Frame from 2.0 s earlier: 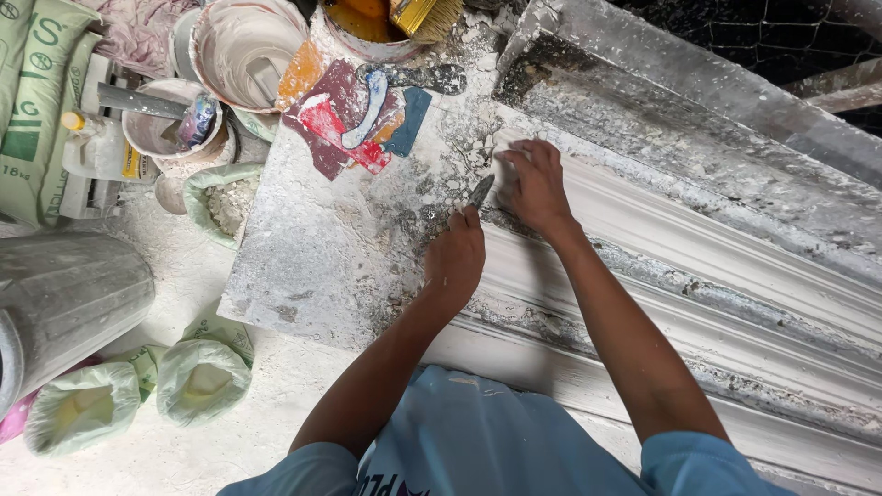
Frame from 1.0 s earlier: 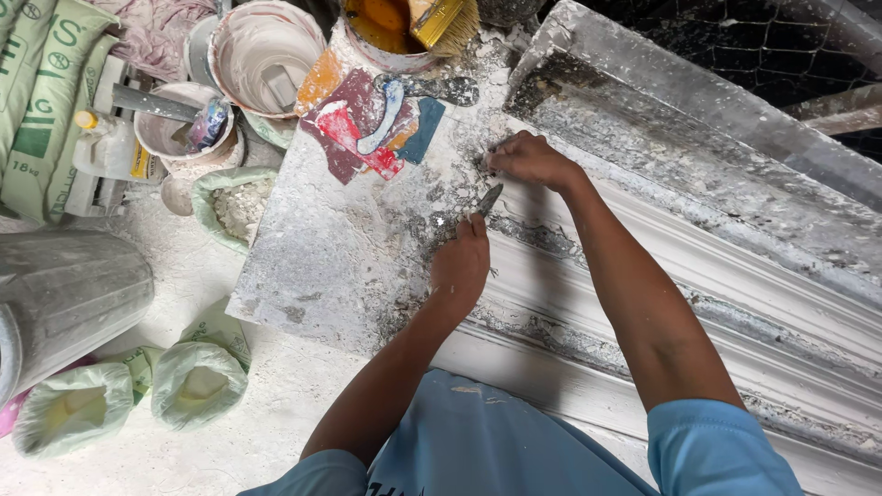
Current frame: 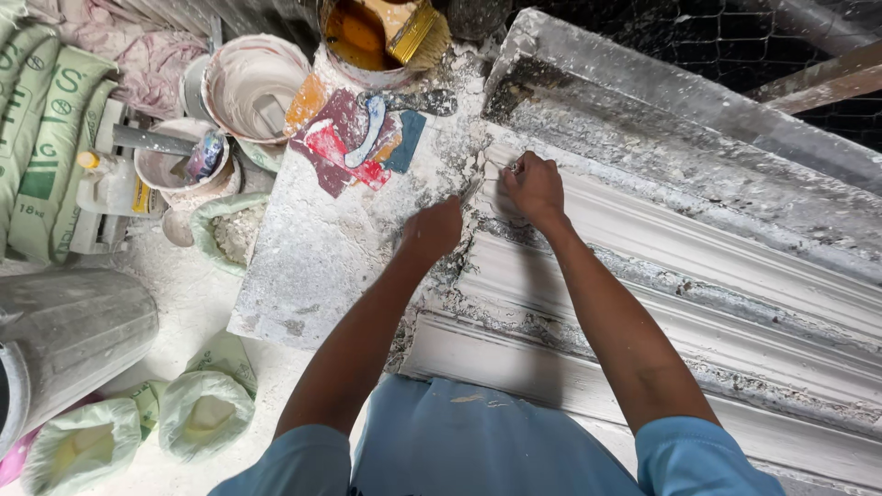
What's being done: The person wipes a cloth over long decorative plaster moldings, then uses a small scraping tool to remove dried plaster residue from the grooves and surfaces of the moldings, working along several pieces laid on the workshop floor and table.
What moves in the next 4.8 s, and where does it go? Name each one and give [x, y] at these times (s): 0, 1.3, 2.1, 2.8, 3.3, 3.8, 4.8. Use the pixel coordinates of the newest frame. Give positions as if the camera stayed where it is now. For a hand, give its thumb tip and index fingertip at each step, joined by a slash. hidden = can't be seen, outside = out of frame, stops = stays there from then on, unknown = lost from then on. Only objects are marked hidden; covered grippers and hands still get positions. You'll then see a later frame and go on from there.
small metal scraper knife: [463, 197] [478, 184] [486, 188] [460, 193] [475, 179] [479, 173] [443, 189]
left hand: [456, 213]/[453, 211] [474, 208]/[469, 207] [482, 189]/[470, 199] [456, 206]/[451, 200] [474, 193]/[468, 192] [472, 202]/[467, 183] [442, 219]/[434, 197]
right hand: [500, 172]/[518, 172] [507, 198]/[499, 182] [502, 195]/[505, 188] [505, 194]/[510, 190] [507, 191]/[512, 187] [508, 187]/[513, 184] [499, 182]/[504, 163]

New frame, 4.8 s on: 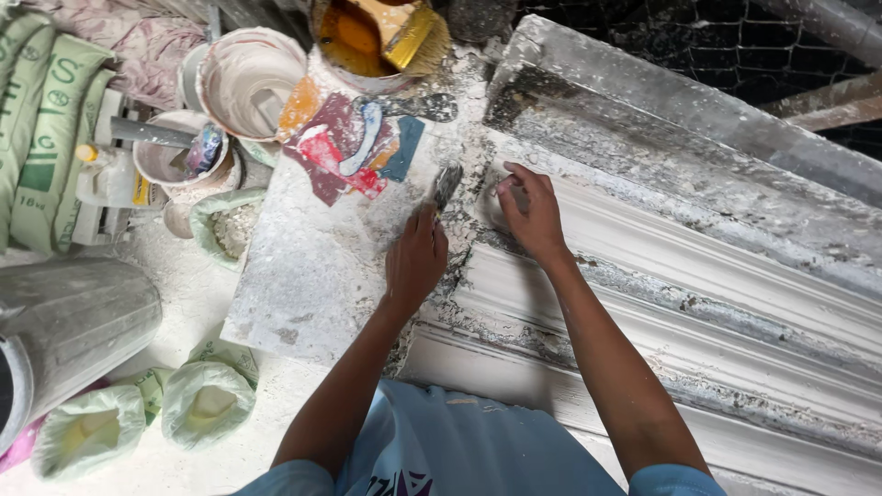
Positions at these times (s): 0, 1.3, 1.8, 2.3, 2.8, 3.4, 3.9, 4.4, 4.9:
small metal scraper knife: [441, 196] [232, 292] [353, 314] [478, 413] [481, 414] [460, 365] [483, 366] [473, 362] [447, 355]
left hand: [439, 227]/[431, 203] [252, 310]/[216, 296] [371, 353]/[343, 323] [473, 439]/[470, 410] [482, 473]/[469, 421] [517, 407]/[457, 380] [542, 388]/[475, 384] [526, 384]/[469, 374] [504, 386]/[449, 367]
right hand: [500, 190]/[506, 169] [433, 312]/[432, 304] [538, 381]/[535, 373] [536, 454]/[530, 449] [475, 418]/[471, 421] [451, 364]/[472, 361] [471, 359]/[491, 352] [457, 361]/[477, 354] [433, 357]/[457, 350]

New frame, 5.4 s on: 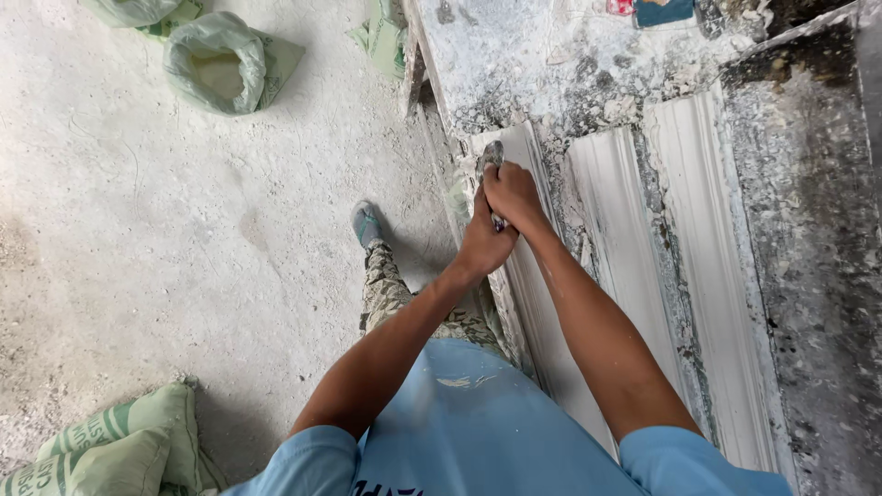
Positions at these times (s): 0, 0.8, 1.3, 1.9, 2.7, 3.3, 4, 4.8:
small metal scraper knife: [492, 168] [495, 172] [483, 123] [434, 168] [455, 164] [461, 169] [416, 150] [469, 171]
left hand: [514, 230]/[482, 187] [514, 216]/[482, 173] [496, 182]/[474, 138] [420, 203]/[415, 177] [419, 189]/[432, 164] [435, 191]/[438, 175] [391, 162]/[398, 148] [437, 155]/[448, 162]
right hand: [485, 163]/[496, 187] [478, 146]/[491, 168] [467, 106]/[478, 132] [475, 136]/[482, 130] [475, 152]/[485, 148] [471, 155]/[483, 149] [536, 183]/[539, 197] [468, 423]/[462, 414]

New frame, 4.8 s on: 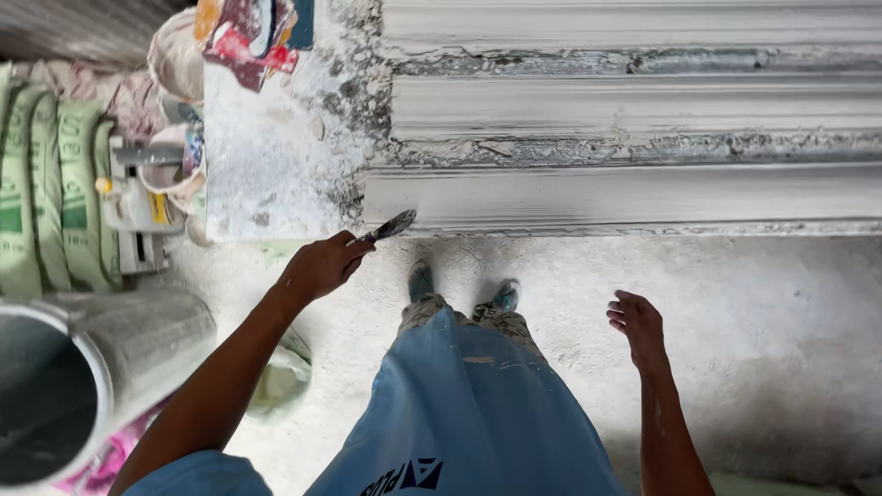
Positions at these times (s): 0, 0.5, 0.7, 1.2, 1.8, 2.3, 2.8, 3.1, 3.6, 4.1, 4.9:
small metal scraper knife: [382, 231] [382, 231] [406, 230] [416, 230] [427, 229] [469, 227] [497, 225] [502, 224] [516, 224] [560, 221] [582, 217]
left hand: [360, 256]/[369, 247] [360, 254]/[372, 243] [380, 252]/[391, 243] [390, 251]/[401, 241] [409, 247]/[419, 238] [450, 244]/[459, 237] [475, 243]/[486, 235] [486, 241]/[494, 233] [505, 239]/[512, 232] [539, 237]/[548, 229] [569, 232]/[573, 224]
right hand: [621, 290]/[612, 291] [558, 290]/[550, 290] [557, 281]/[546, 289] [543, 283]/[538, 276] [549, 296]/[545, 288] [561, 310]/[560, 302] [571, 326]/[572, 317] [582, 327]/[581, 317] [604, 337]/[603, 324] [629, 343]/[628, 329] [664, 325]/[657, 314]

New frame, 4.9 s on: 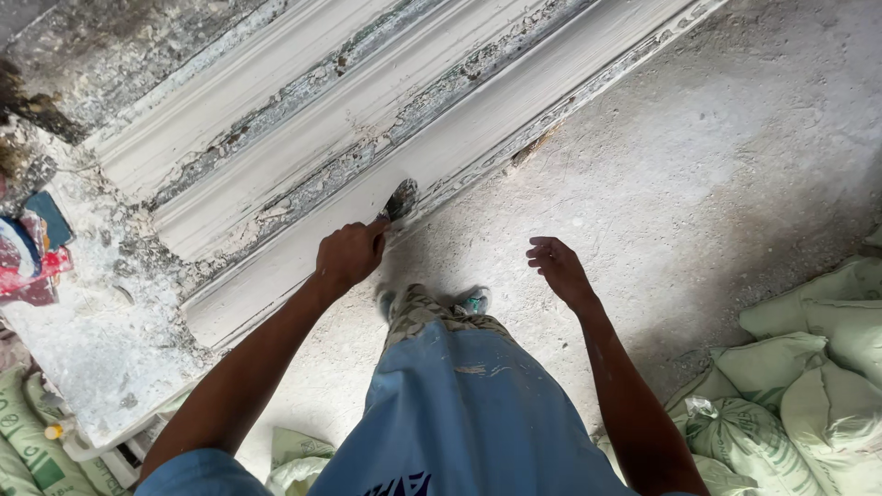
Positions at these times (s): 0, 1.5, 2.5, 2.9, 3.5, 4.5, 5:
small metal scraper knife: [393, 209] [429, 192] [483, 152] [484, 146] [512, 128] [589, 77] [577, 87]
left hand: [388, 230]/[393, 219] [427, 219]/[428, 205] [476, 179]/[480, 165] [481, 168]/[481, 158] [504, 157]/[503, 147] [575, 105]/[576, 100] [565, 116]/[565, 107]
right hand: [534, 247]/[529, 239] [551, 210]/[546, 204] [593, 153]/[582, 151] [622, 116]/[612, 113] [617, 102]/[622, 84] [600, 93]/[618, 60] [642, 95]/[634, 92]

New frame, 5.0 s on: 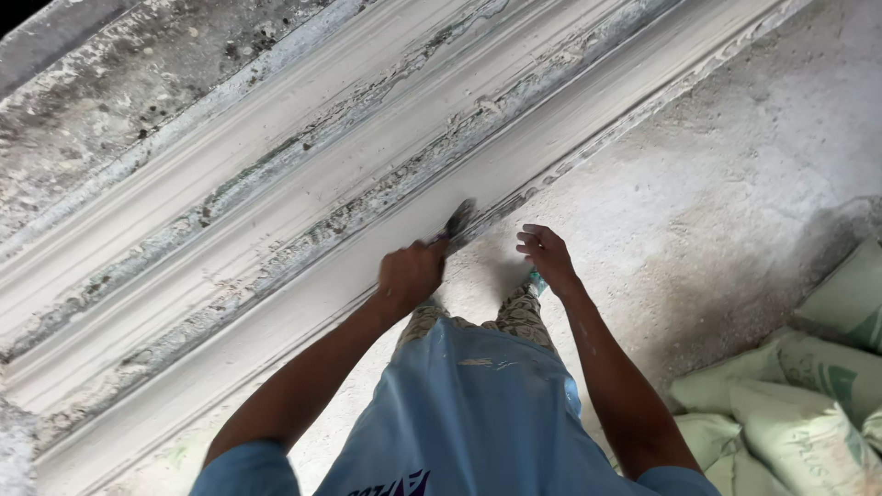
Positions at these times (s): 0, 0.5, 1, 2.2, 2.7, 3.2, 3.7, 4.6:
small metal scraper knife: [452, 229] [453, 221] [463, 219] [502, 194] [498, 198] [528, 175] [554, 158] [557, 150]
left hand: [439, 259]/[442, 246] [437, 253]/[441, 237] [452, 252]/[453, 239] [489, 227]/[495, 186] [486, 235]/[483, 194] [514, 212]/[511, 172] [532, 195]/[537, 155] [550, 180]/[553, 138]
right hand: [524, 230]/[521, 221] [616, 169]/[612, 171] [595, 147]/[620, 111] [574, 148]/[624, 112] stops

